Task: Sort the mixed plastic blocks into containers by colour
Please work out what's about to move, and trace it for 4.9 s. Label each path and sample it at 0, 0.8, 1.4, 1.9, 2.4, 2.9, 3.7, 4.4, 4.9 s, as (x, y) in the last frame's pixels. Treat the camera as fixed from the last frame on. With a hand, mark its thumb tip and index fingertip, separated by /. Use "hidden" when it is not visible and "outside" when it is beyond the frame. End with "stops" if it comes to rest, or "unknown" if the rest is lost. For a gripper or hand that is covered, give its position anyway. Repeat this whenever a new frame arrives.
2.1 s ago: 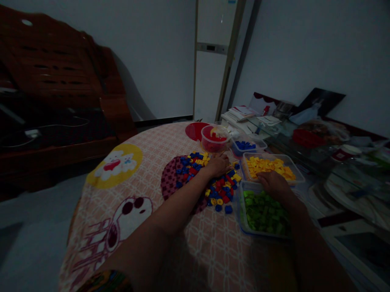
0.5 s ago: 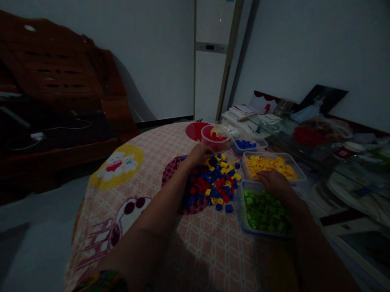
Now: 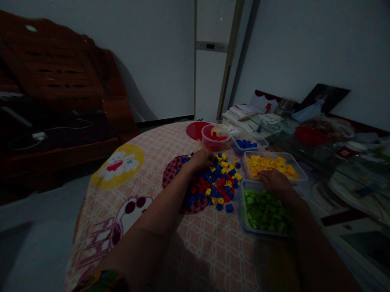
small red plastic block: hidden (211, 158) (214, 145) (214, 135) hidden hidden hidden hidden hidden
small red plastic block: hidden hidden hidden hidden hidden (206, 166) (207, 161) (210, 135) hidden
left hand: (211, 165)/(213, 164) (210, 162)/(213, 161) (214, 146)/(213, 148) (212, 141)/(213, 135) (201, 171)/(206, 169) (201, 166)/(204, 166) (204, 167)/(210, 163) (210, 136)/(209, 130) (210, 146)/(214, 144)

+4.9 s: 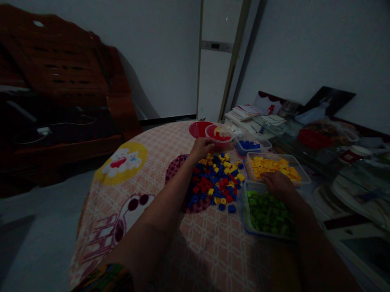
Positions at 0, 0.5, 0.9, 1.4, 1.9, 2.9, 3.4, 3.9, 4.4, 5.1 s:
small red plastic block: hidden hidden hidden hidden hidden hidden hidden (203, 152) (205, 151) (204, 138)
left hand: (213, 146)/(217, 143) (211, 155)/(214, 154) (207, 146)/(211, 145) (212, 141)/(215, 128) (186, 158)/(186, 157) (199, 161)/(202, 158) (201, 157)/(201, 155) (204, 154)/(204, 153) (205, 153)/(205, 152) (203, 141)/(206, 138)

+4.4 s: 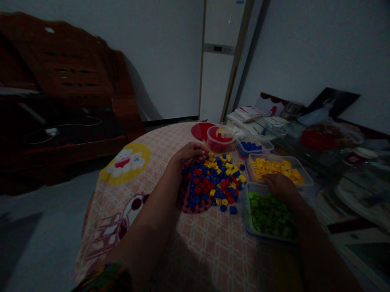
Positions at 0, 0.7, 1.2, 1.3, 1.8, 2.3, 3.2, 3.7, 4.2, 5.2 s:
small red plastic block: (207, 152) (206, 140) hidden hidden hidden hidden hidden hidden hidden hidden
small red plastic block: hidden hidden hidden hidden (207, 151) (216, 140) hidden hidden hidden hidden
left hand: (207, 154)/(207, 153) (205, 143)/(208, 139) (200, 163)/(204, 162) (200, 163)/(204, 163) (207, 155)/(208, 153) (215, 140)/(215, 135) (218, 139)/(218, 132) (207, 148)/(207, 148) (207, 161)/(209, 159) (218, 138)/(215, 133)

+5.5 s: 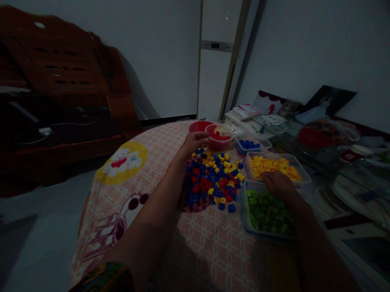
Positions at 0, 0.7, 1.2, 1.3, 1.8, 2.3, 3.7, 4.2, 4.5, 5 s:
left hand: (209, 141)/(210, 136) (193, 158)/(197, 155) (202, 158)/(207, 157) (203, 161)/(208, 160) (203, 156)/(205, 155) (204, 156)/(204, 155) (199, 153)/(203, 153) (195, 156)/(198, 158) (198, 162)/(201, 161) (196, 151)/(198, 150)

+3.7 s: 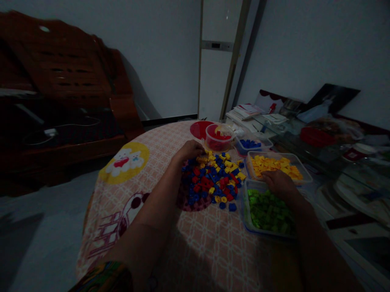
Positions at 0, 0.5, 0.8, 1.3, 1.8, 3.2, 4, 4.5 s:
left hand: (200, 153)/(204, 153) (196, 156)/(199, 157) (199, 162)/(202, 160) (197, 151)/(199, 149) (207, 162)/(211, 162) (215, 139)/(213, 137) (215, 164)/(221, 163) (220, 164)/(223, 162)

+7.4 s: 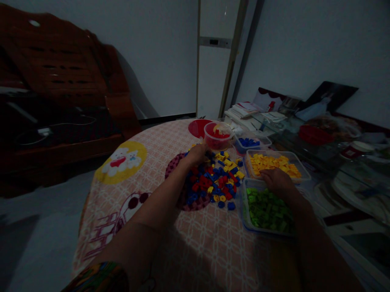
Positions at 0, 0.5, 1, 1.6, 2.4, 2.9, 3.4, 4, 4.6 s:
left hand: (206, 160)/(210, 155) (206, 166)/(210, 165) (207, 173)/(212, 170) (210, 173)/(214, 169) (208, 163)/(212, 161) (205, 163)/(208, 163) (208, 165)/(209, 161) (211, 138)/(206, 138) (209, 148)/(210, 148)

